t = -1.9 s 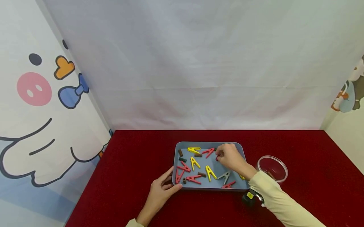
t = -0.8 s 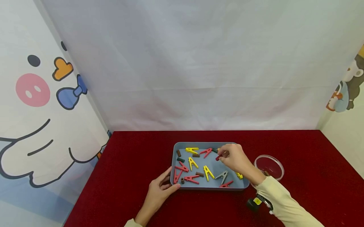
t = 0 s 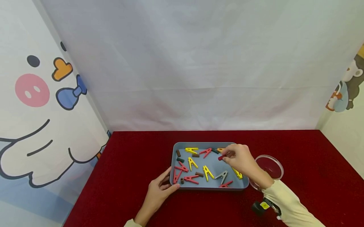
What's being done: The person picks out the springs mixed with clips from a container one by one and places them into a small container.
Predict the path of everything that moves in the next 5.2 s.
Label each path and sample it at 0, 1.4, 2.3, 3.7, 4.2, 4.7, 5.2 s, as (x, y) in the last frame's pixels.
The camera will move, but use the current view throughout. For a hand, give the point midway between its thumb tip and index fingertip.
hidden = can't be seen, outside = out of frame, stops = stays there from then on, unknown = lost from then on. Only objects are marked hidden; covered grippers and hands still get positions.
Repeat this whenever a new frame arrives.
red spring: (221, 157) (231, 156) (242, 157) (254, 161) (260, 161) (262, 163) (262, 166)
right hand: (217, 155) (228, 153) (239, 155) (251, 158) (256, 158) (257, 160) (258, 162)

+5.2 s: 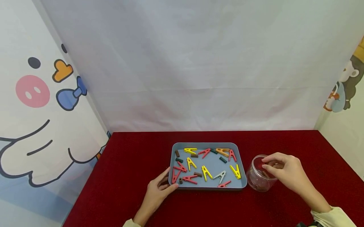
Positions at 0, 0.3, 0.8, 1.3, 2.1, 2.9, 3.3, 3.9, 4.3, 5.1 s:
right hand: (256, 162) (256, 161) (246, 157) (238, 153) (225, 153) (218, 154) (216, 156) (215, 156) (215, 159) (215, 161)

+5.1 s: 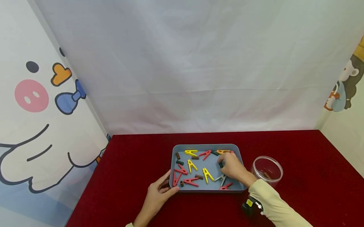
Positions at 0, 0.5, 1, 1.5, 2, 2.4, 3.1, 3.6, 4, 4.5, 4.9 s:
dark green spring: (221, 165) (221, 164) (220, 163) (221, 163) (223, 163) (223, 163) (227, 163) (231, 163) (236, 164) (242, 164) (246, 165)
right hand: (216, 163) (214, 162) (214, 162) (215, 161) (215, 161) (216, 161) (219, 162) (223, 162) (227, 162) (233, 162) (236, 163)

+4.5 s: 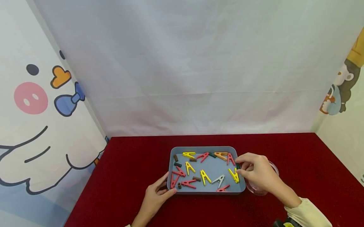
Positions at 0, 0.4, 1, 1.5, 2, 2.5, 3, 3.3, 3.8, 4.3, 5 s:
dark green spring: (238, 166) (242, 167) (247, 167) (251, 167) (254, 167) (260, 169) (254, 182) (254, 182) (254, 182) hidden hidden
right hand: (230, 164) (233, 165) (239, 165) (243, 165) (247, 165) (250, 166) (253, 165) (250, 165) (244, 165) (238, 162) (228, 157)

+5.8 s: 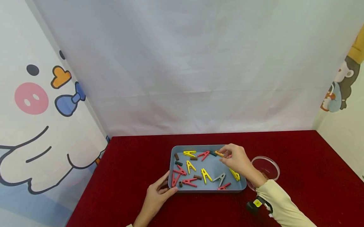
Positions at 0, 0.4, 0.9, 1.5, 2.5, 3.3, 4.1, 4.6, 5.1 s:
right hand: (215, 154) (212, 153) (209, 153) (210, 154) (207, 151) (208, 154) (208, 155) (209, 157) (210, 158)

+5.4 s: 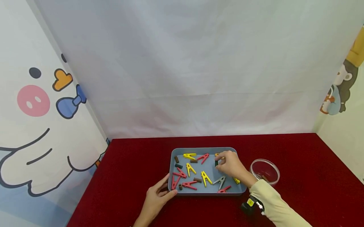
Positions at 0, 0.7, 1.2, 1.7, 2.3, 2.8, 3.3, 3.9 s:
dark green spring: (216, 163) (219, 166) (221, 167) (222, 168) (224, 170) (229, 171) (232, 170) (237, 169)
right hand: (211, 161) (214, 163) (215, 165) (216, 166) (219, 169) (222, 169) (225, 168) (231, 168)

